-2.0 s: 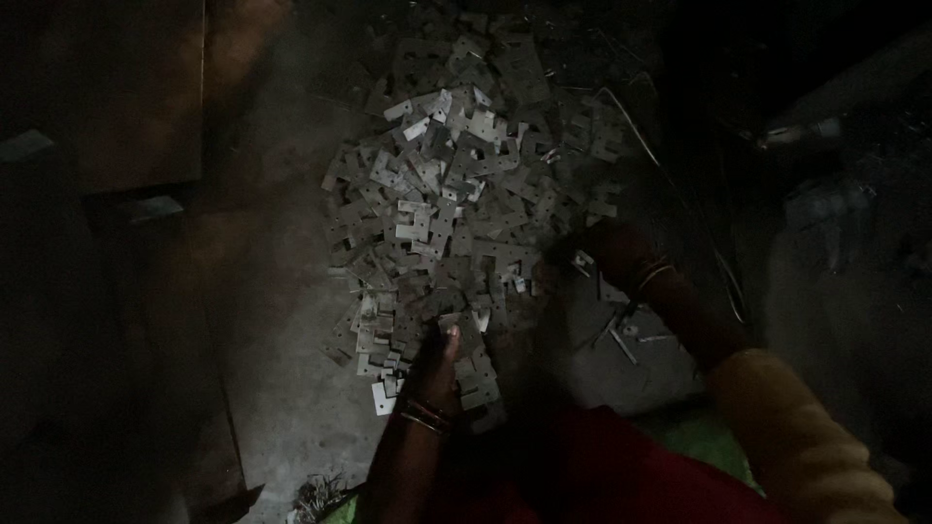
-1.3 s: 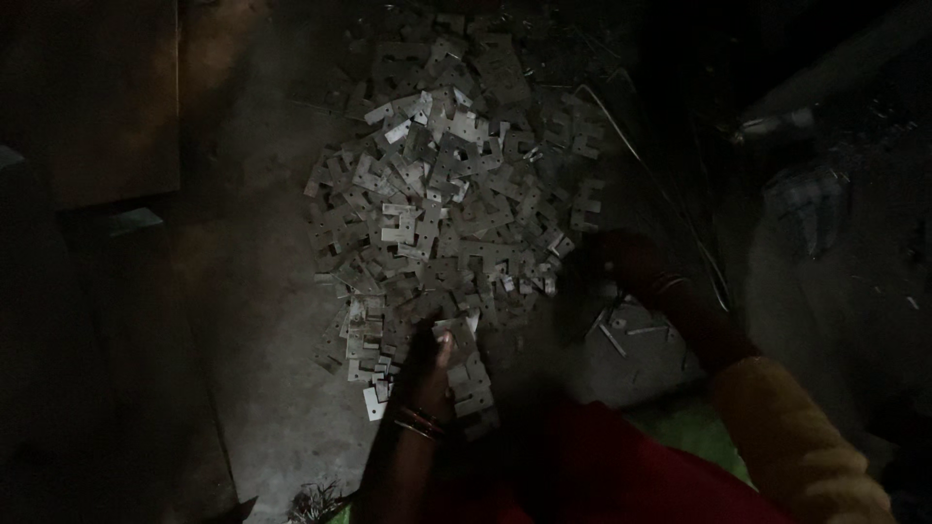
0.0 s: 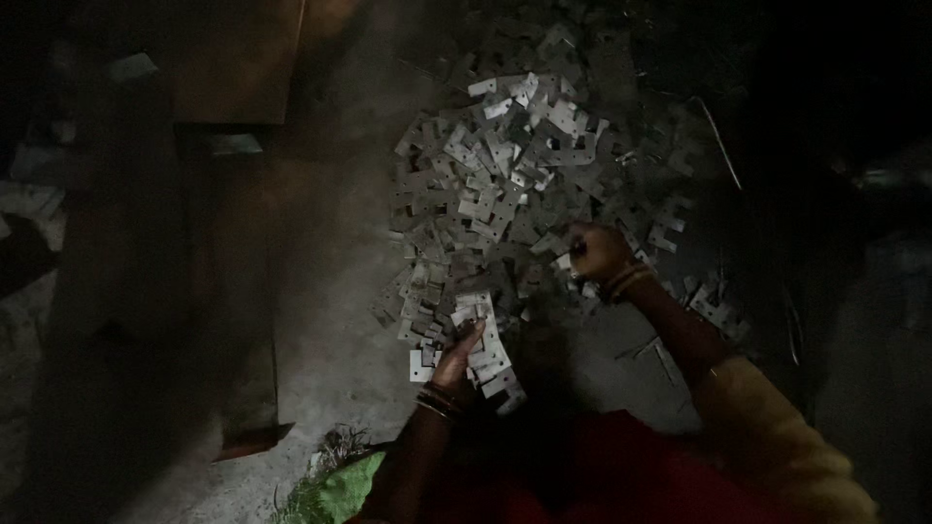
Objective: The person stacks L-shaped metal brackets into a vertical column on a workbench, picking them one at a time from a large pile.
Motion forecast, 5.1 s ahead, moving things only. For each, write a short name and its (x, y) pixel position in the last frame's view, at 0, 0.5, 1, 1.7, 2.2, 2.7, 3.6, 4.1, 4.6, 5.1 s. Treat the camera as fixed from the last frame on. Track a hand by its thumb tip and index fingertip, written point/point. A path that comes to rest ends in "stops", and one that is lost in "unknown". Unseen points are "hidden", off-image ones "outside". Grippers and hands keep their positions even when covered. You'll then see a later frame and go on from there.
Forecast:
stack of notched metal brackets: (488, 349) (472, 343) (465, 353) (466, 361) (462, 364) (452, 364) (472, 370) (470, 369) (475, 361) (484, 361)
left hand: (463, 321)/(483, 311) (448, 313)/(479, 309) (418, 315)/(453, 306) (439, 331)/(463, 324) (437, 336)/(459, 328) (406, 335)/(446, 326) (449, 349)/(464, 328) (446, 340)/(464, 331) (449, 334)/(484, 333) (459, 334)/(484, 330)
right hand: (571, 249)/(575, 249) (522, 273)/(516, 241) (516, 299)/(499, 274) (552, 299)/(539, 288) (542, 295)/(524, 273) (508, 300)/(527, 300) (534, 293)/(550, 263) (538, 288)/(552, 277) (555, 246)/(547, 228) (577, 268)/(578, 263)

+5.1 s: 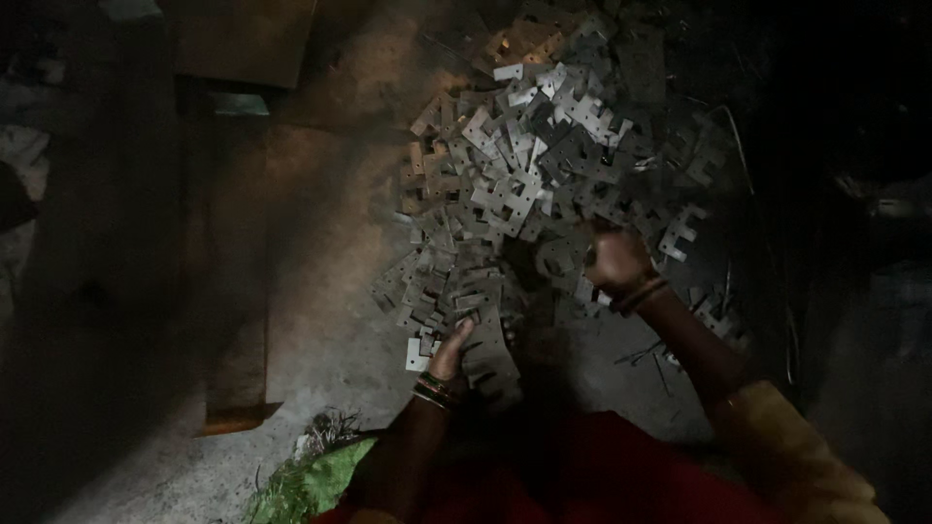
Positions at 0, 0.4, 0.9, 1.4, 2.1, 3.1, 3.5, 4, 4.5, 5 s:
stack of notched metal brackets: (486, 349) (491, 356) (486, 353) (479, 352) (452, 358) (476, 338) (468, 341) (460, 337) (460, 331) (471, 332)
left hand: (465, 319)/(489, 318) (467, 320)/(490, 314) (453, 325)/(484, 325) (452, 331)/(471, 324) (437, 341)/(450, 328) (461, 330)/(485, 316) (450, 333)/(467, 322) (449, 328)/(468, 322) (436, 322)/(460, 323) (453, 331)/(470, 319)
right hand: (591, 269)/(592, 264) (574, 261)/(554, 234) (573, 266)/(576, 229) (570, 277)/(579, 262) (550, 254)/(522, 234) (589, 258)/(551, 239) (564, 263)/(540, 256) (548, 270)/(568, 256) (573, 290)/(561, 270) (587, 299)/(579, 295)

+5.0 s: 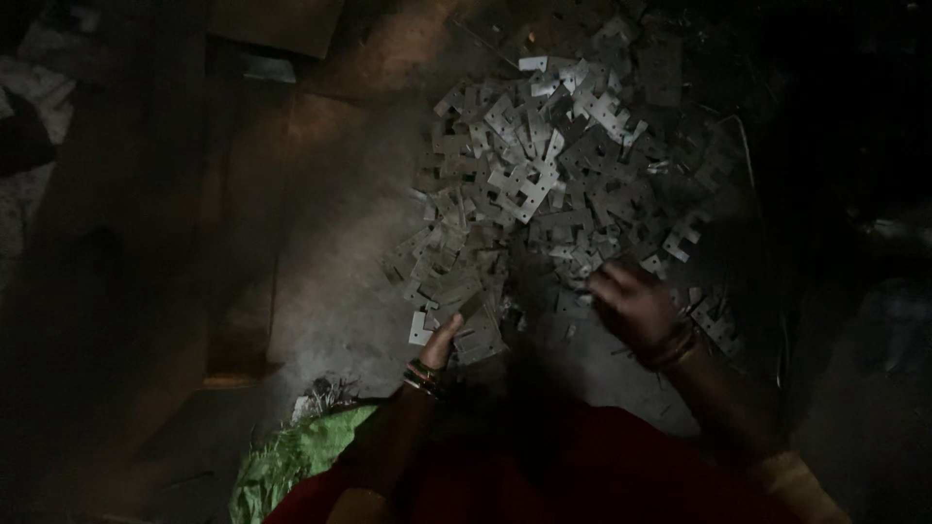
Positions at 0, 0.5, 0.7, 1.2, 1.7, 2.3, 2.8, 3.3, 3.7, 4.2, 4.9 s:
stack of notched metal brackets: (470, 317) (473, 315) (471, 315) (474, 313) (471, 317) (456, 313) (461, 310) (475, 313) (468, 323) (445, 327) (449, 319)
left hand: (453, 315)/(469, 305) (458, 310)/(466, 304) (443, 308)/(465, 301) (461, 312)/(482, 307) (458, 315)/(480, 299) (425, 308)/(449, 299) (435, 307)/(452, 299) (459, 311)/(481, 311) (450, 316)/(463, 302) (425, 330)/(444, 315) (425, 322)/(449, 313)
right hand: (590, 288)/(583, 282) (596, 301)/(596, 271) (604, 281)/(605, 262) (602, 269)/(594, 253) (591, 278)/(575, 262) (573, 301)/(558, 281) (576, 301)/(566, 279) (646, 255)/(643, 246) (573, 261)/(571, 233) (544, 265)/(539, 244) (517, 292)/(519, 276)

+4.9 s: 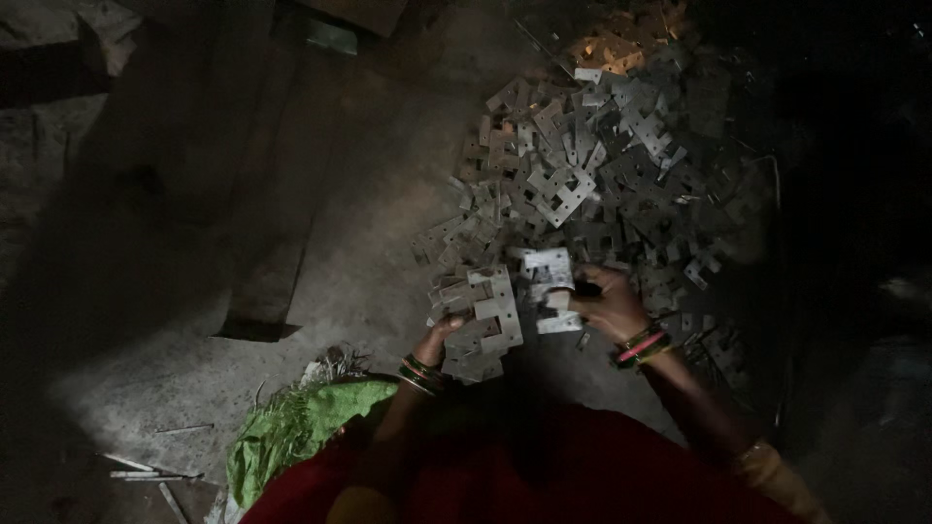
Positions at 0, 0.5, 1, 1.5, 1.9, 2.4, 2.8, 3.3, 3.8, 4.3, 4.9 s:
stack of notched metal brackets: (478, 317) (454, 311) (453, 287) (444, 288) (441, 291) (424, 294) (428, 298) (412, 302) (374, 291) (359, 274) (293, 241)
left hand: (455, 316)/(477, 312) (431, 315)/(449, 306) (426, 288)/(443, 282) (413, 287)/(433, 277) (406, 285)/(427, 275) (391, 292)/(415, 282) (397, 293)/(425, 285) (388, 287)/(410, 277) (349, 281)/(389, 276) (332, 281)/(359, 266) (306, 251)/(281, 202)
right hand: (553, 301)/(556, 287) (548, 308)/(550, 263) (547, 260)/(545, 226) (526, 267)/(540, 256) (513, 270)/(504, 240) (540, 245)/(517, 240) (512, 260)/(528, 220) (500, 241)/(511, 216) (394, 370)/(390, 358) (427, 345)/(420, 338) (322, 265)/(335, 179)

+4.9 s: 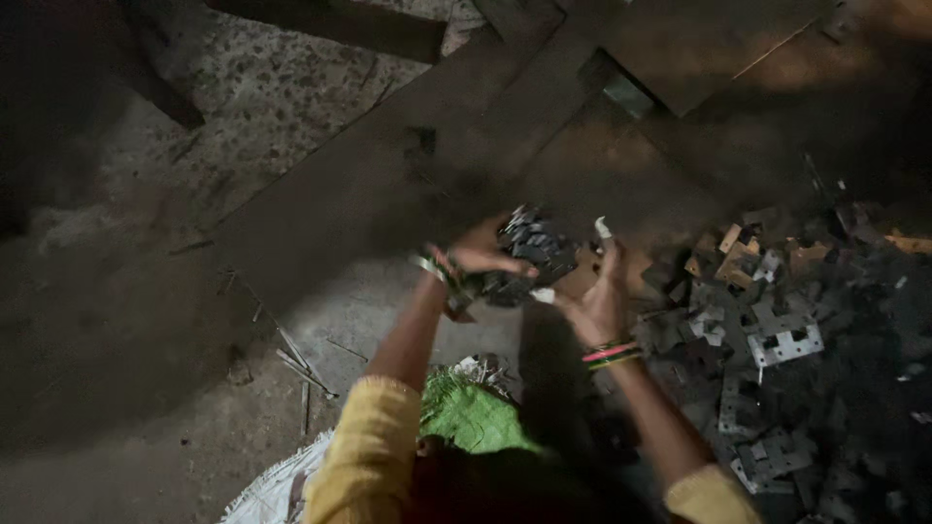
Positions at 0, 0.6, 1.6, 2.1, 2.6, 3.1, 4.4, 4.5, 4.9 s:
stack of notched metal brackets: (521, 258) (505, 256) (490, 246) (482, 244) (472, 244) (468, 253) (457, 248) (459, 245) (484, 221)
left hand: (533, 273)/(526, 222) (500, 253)/(480, 217) (488, 205)/(479, 199) (448, 185)/(464, 202) (439, 175)/(466, 181) (432, 180)/(461, 184) (428, 289)/(395, 272) (431, 298)/(399, 272) (434, 293)/(406, 267)
right hand: (542, 293)/(601, 233) (501, 273)/(535, 224) (493, 276)/(523, 199) (487, 275)/(530, 204) (464, 278)/(518, 217) (456, 281)/(509, 229) (455, 280)/(486, 219) (456, 281)/(490, 223) (473, 250)/(521, 200)

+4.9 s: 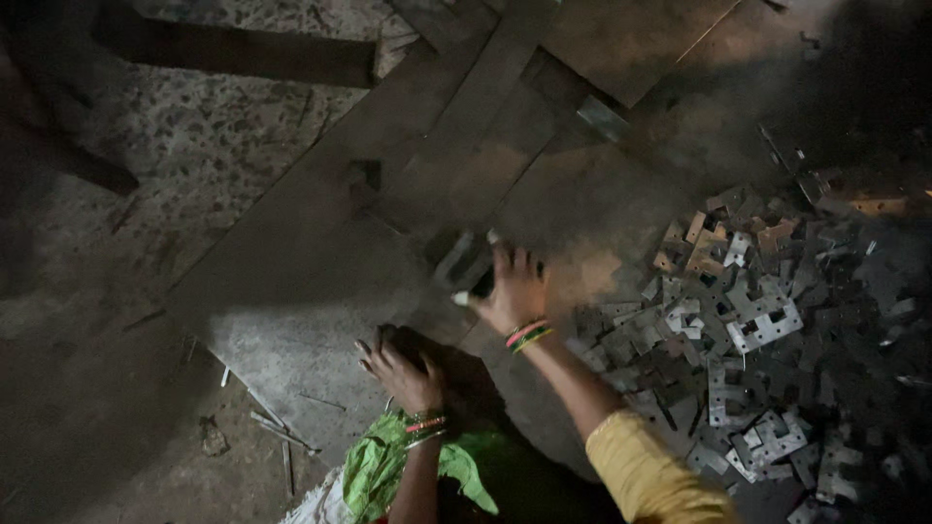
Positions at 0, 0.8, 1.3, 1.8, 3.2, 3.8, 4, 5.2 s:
stack of notched metal brackets: (465, 262) (605, 135) stops
small bunch of notched metal brackets: hidden hidden hidden hidden (713, 342) (618, 319) (599, 312) (571, 317)
left hand: (422, 349)/(389, 328) (409, 342)/(368, 327) (584, 301)/(575, 282) (660, 339)/(654, 282) (673, 369)/(681, 350) (623, 313)/(622, 296) (601, 302)/(601, 289) (546, 285)/(560, 294)
right hand: (457, 300)/(500, 240) (627, 174)/(676, 123) (793, 332)/(809, 308) (694, 383)/(671, 357) (742, 370)/(754, 355) (702, 322)/(717, 343) (712, 322)/(719, 321) (660, 342)/(632, 323)

